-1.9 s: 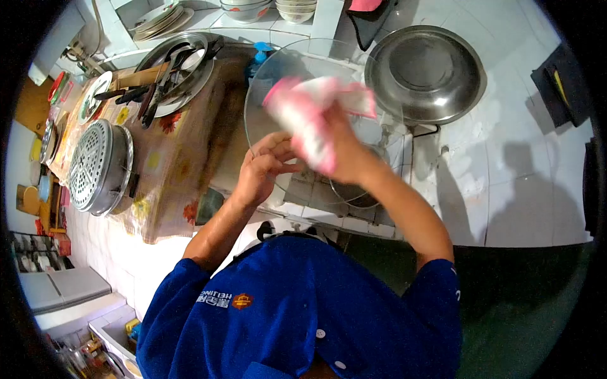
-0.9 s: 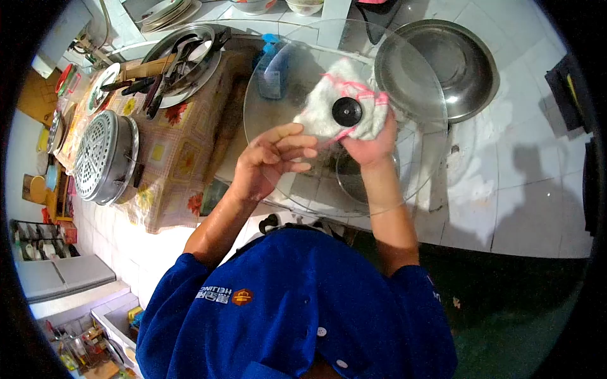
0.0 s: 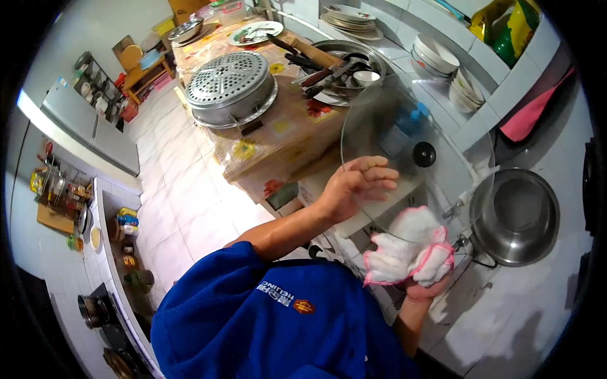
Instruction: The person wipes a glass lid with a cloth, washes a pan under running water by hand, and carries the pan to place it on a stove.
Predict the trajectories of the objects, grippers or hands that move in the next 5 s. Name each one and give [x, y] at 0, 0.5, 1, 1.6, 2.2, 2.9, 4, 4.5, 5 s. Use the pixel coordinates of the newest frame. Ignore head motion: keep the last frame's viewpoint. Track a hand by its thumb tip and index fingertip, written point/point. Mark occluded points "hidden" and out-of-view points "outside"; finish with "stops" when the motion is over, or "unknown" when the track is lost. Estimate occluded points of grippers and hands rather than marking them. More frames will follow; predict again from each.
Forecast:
round glass lid with black knob: [420, 156] [267, 43] [189, 42] [206, 58] [211, 61] hidden hidden hidden hidden
white cloth with pink trim: [410, 250] [399, 219] [334, 145] [278, 120] [298, 125] [384, 196] hidden hidden hidden
left hand: [365, 184]/[385, 163] [207, 70]/[236, 55] [173, 55]/[181, 54] [192, 70]/[200, 69] [195, 73]/[204, 72] [159, 43]/[168, 36] [456, 248]/[465, 243] [427, 193]/[431, 192] [402, 225]/[403, 222]
right hand: [445, 261]/[438, 239] [440, 220]/[422, 200] [371, 133]/[351, 117] [315, 99]/[298, 91] [344, 124]/[319, 106] [417, 211]/[405, 190] unknown

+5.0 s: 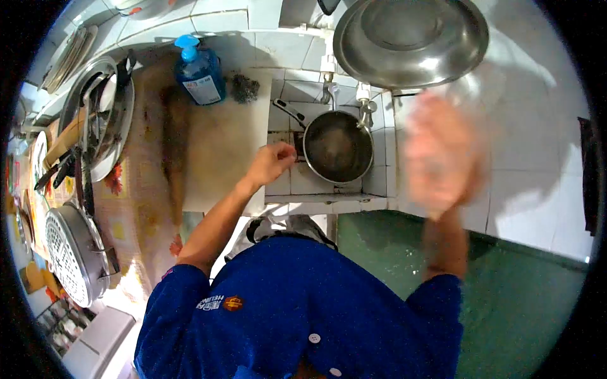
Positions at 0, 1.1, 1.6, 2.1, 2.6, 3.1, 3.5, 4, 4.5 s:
dark metal pan with black handle: [338, 147] [334, 148] [333, 142] [333, 150] [346, 155] [374, 165] [386, 163] [392, 163] [385, 157]
left hand: [292, 160]/[291, 152] [281, 135]/[282, 129] [285, 146]/[285, 143] [289, 148]/[287, 143] [297, 142]/[303, 133] [326, 146]/[332, 137] [332, 143]/[338, 135] [320, 137]/[320, 135] [336, 147]/[336, 139]
right hand: [418, 131]/[423, 112] [334, 133]/[335, 137] [347, 122]/[349, 115] [366, 135]/[369, 129] [382, 144]/[385, 142] [416, 147]/[421, 146] [427, 145]/[430, 145] [430, 128]/[435, 130] [416, 124]/[426, 127]

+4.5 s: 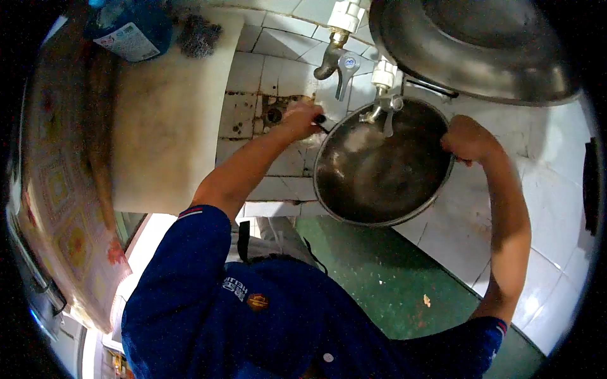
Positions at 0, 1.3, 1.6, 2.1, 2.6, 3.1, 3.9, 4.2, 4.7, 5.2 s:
dark metal pan with black handle: [383, 162] [346, 216] [309, 193] [278, 185] [199, 140] [225, 115] [321, 108] [337, 109] [333, 119] [339, 125]
left hand: [317, 128]/[320, 117] [228, 147]/[239, 130] [174, 140]/[176, 128] [147, 177]/[150, 165] [136, 213]/[134, 200] [155, 219]/[146, 205] [276, 174]/[261, 177] [305, 175]/[291, 177] [315, 181]/[299, 189] [304, 192]/[293, 189]
right hand: [446, 145]/[458, 157] [396, 202]/[392, 200] [349, 181]/[345, 177] [360, 152]/[339, 151] [331, 121]/[308, 141] [373, 137]/[368, 132] [393, 125]/[390, 121] [392, 125]/[390, 115] [394, 126]/[392, 117] [387, 129]/[389, 116]

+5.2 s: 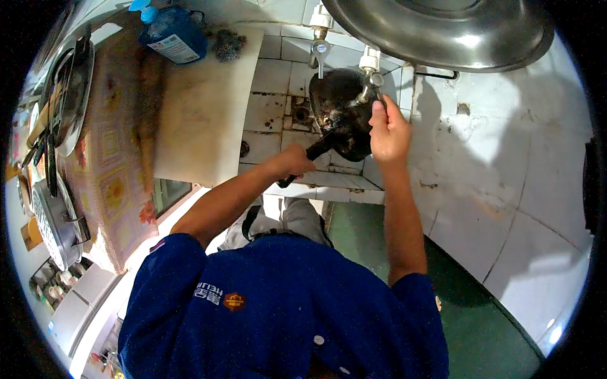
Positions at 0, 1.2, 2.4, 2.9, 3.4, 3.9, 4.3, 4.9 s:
dark metal pan with black handle: [345, 112] [313, 110] [322, 122] [318, 102] [316, 97] [320, 96] [320, 100] [325, 120]
left hand: [314, 172]/[305, 168] [269, 166]/[262, 161] [267, 182]/[264, 172] [288, 171]/[281, 168] [299, 168]/[291, 167] [301, 166]/[292, 169] [290, 169]/[284, 166] [277, 178]/[273, 171]
right hand: [375, 105]/[381, 96] [294, 107]/[289, 92] [351, 84]/[344, 89] [356, 122]/[358, 124] [342, 115]/[361, 116] [324, 115]/[358, 110] [311, 120]/[344, 104] [294, 106]/[295, 83]

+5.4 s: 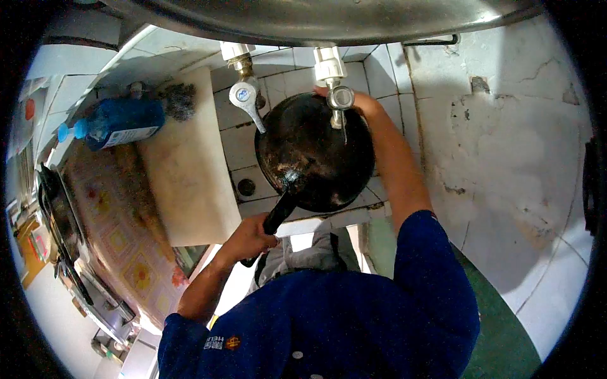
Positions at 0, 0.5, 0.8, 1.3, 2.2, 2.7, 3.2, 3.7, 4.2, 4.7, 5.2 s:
dark metal pan with black handle: [315, 152] [309, 143] [291, 132] [269, 125] [247, 127] [251, 124] [250, 125] [246, 128] stops
left hand: [277, 241]/[273, 232] [276, 232]/[270, 224] [289, 224]/[279, 225] [317, 206]/[314, 214] [326, 105]/[336, 123] [323, 94]/[335, 101] [324, 94]/[334, 100] [314, 106]/[321, 108] [305, 104]/[315, 111] [298, 107]/[317, 105] [291, 109]/[314, 109]
right hand: [315, 93]/[314, 101] [363, 116]/[347, 121] [353, 140]/[360, 127] [328, 147]/[333, 140] [336, 134]/[348, 129] [346, 127]/[349, 119] [347, 131]/[348, 116] [341, 120]/[345, 110] [335, 122]/[334, 119] [334, 122]/[329, 110] [320, 121]/[325, 111]

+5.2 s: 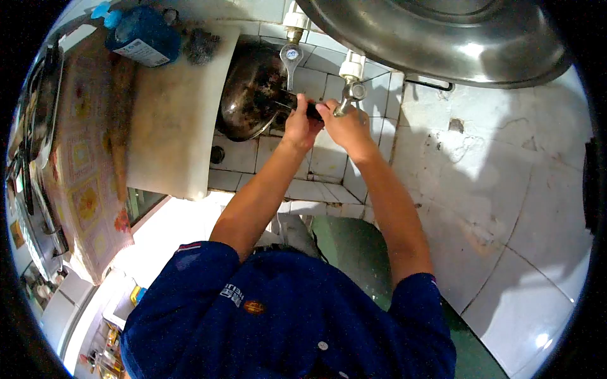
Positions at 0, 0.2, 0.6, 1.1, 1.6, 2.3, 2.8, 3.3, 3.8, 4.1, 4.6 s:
dark metal pan with black handle: [252, 91] [253, 93] [254, 91] [254, 92] [253, 92] [254, 93] [255, 93] [261, 100] [288, 102] [293, 109] [307, 130]
left hand: [297, 93]/[315, 101] [300, 94]/[315, 100] [306, 96]/[317, 101] [308, 93]/[321, 107] [293, 93]/[309, 98] [293, 89]/[308, 95] [296, 94]/[310, 99] [295, 116]/[305, 119] [312, 132]/[313, 153] [314, 159]/[308, 166] [286, 182]/[278, 177]
right hand: [321, 110]/[326, 105] [317, 107]/[322, 101] [337, 117]/[334, 113] [329, 113]/[336, 108] [329, 116]/[327, 121] [325, 102]/[335, 108] [326, 116]/[332, 108] [312, 153]/[324, 153] [315, 180]/[312, 184] [316, 146]/[324, 125] [281, 127]/[280, 97]

